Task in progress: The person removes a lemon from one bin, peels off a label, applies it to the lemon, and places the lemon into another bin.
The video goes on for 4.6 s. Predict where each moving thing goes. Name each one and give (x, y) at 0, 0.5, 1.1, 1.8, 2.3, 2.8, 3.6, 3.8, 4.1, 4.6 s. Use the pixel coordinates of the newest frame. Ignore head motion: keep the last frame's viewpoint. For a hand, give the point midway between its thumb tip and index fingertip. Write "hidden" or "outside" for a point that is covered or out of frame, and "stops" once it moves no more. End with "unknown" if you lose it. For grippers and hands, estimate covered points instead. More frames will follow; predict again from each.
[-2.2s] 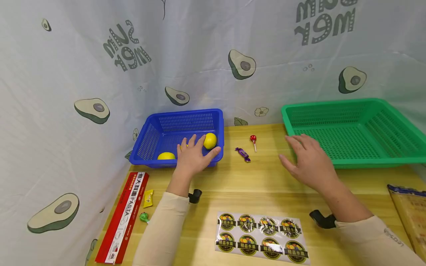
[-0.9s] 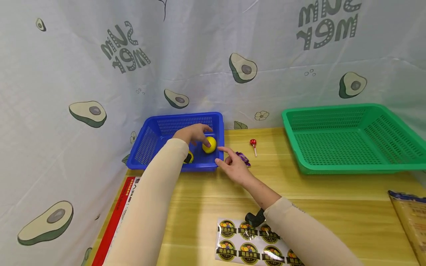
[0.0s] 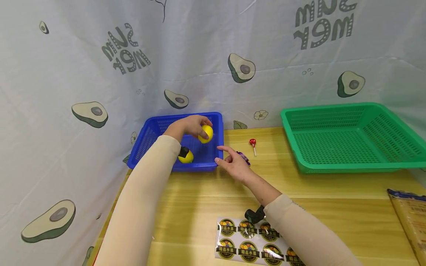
yellow lemon: (206, 134) (202, 141) (236, 190) (258, 181) stops
white sticker sheet: (260, 242) (260, 242) (260, 242) (262, 243) (249, 233) (239, 222) stops
round black and gold sticker: (292, 234) (292, 234) (292, 234) (291, 232) (274, 221) (263, 210) (263, 210) (263, 210) (265, 210) (263, 203)
round black and gold sticker: (269, 231) (269, 231) (269, 231) (269, 231) (254, 222) (247, 210) stops
left hand: (218, 133) (215, 142) (249, 190) (271, 178) (259, 187) (264, 215) (264, 213) (264, 213) (264, 214) (264, 206)
right hand: (224, 154) (230, 163) (277, 202) (296, 232) (279, 222) (269, 211) (274, 209) (274, 209) (275, 206) (275, 202)

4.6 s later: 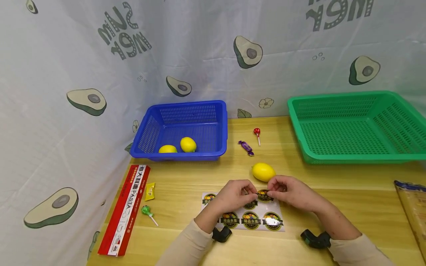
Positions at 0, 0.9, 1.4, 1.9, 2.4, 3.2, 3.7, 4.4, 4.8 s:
yellow lemon: (264, 172) (264, 172) (264, 172) (264, 172) (264, 172) (264, 172) (262, 168) (259, 164) (257, 164)
round black and gold sticker: (265, 195) (264, 182) (262, 171) (263, 171) (262, 171) (262, 171) (261, 165) stops
left hand: (266, 197) (267, 190) (270, 182) (271, 183) (271, 183) (272, 184) (266, 170) (262, 166) (261, 166)
right hand: (277, 194) (281, 181) (275, 165) (274, 165) (273, 165) (272, 165) (272, 160) (262, 160) (269, 156)

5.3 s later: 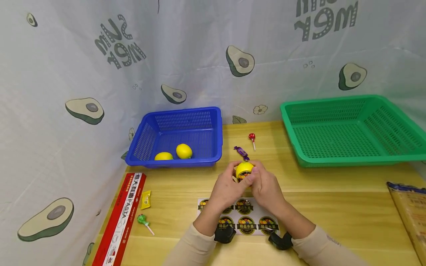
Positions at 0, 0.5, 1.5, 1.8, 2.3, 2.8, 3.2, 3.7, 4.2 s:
yellow lemon: (245, 172) (243, 176) (252, 166) (251, 170) (248, 180) (251, 182) (253, 179) (286, 155) (322, 141)
round black and gold sticker: (245, 176) (246, 182) (251, 169) (252, 171) (247, 180) (250, 180) (252, 178) (285, 155) (322, 140)
left hand: (259, 169) (253, 174) (256, 168) (254, 165) (260, 180) (263, 182) (265, 179) (298, 155) (331, 140)
right hand: (259, 167) (257, 170) (261, 161) (266, 163) (268, 170) (339, 161) (360, 155) stops

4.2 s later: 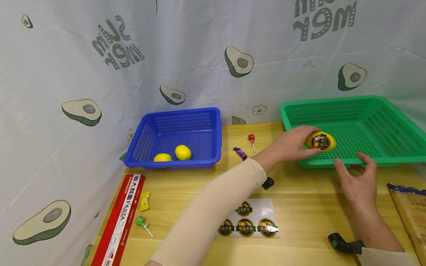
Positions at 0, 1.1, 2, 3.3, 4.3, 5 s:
yellow lemon: (321, 142) (316, 153) (313, 156) stops
round black and gold sticker: (321, 141) (321, 153) (306, 161) stops
left hand: (330, 141) (332, 149) (266, 174) (193, 151) (193, 148) (195, 163)
right hand: (358, 158) (359, 159) (281, 170) (214, 154) (214, 155) (222, 155)

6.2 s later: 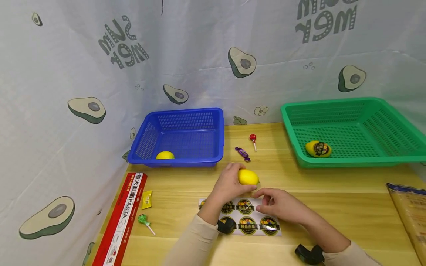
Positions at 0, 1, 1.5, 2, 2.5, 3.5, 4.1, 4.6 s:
round black and gold sticker: (245, 207) (245, 205) (246, 204) (246, 205) (246, 205) (247, 194) (252, 193) (251, 186)
left hand: (259, 179) (247, 206) (250, 208) (251, 207) (251, 208) (250, 198) (255, 200) (255, 194)
right hand: (262, 206) (255, 207) (258, 204) (258, 204) (258, 202) (261, 195) (261, 190) (260, 183)

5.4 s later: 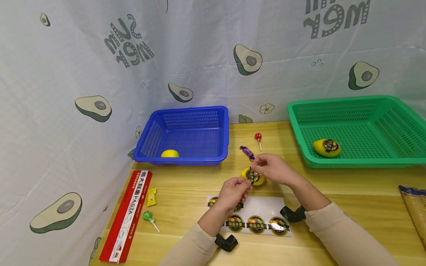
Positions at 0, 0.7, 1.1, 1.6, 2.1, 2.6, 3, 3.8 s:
yellow lemon: (253, 176) (253, 176) (253, 176) (253, 176) (253, 176) (255, 179) (248, 168) (251, 171)
round black and gold sticker: (253, 176) (253, 176) (253, 176) (253, 175) (253, 175) (257, 178) (248, 168) (255, 171)
left hand: (260, 185) (260, 184) (260, 184) (261, 184) (257, 183) (263, 176) (253, 168) (254, 169)

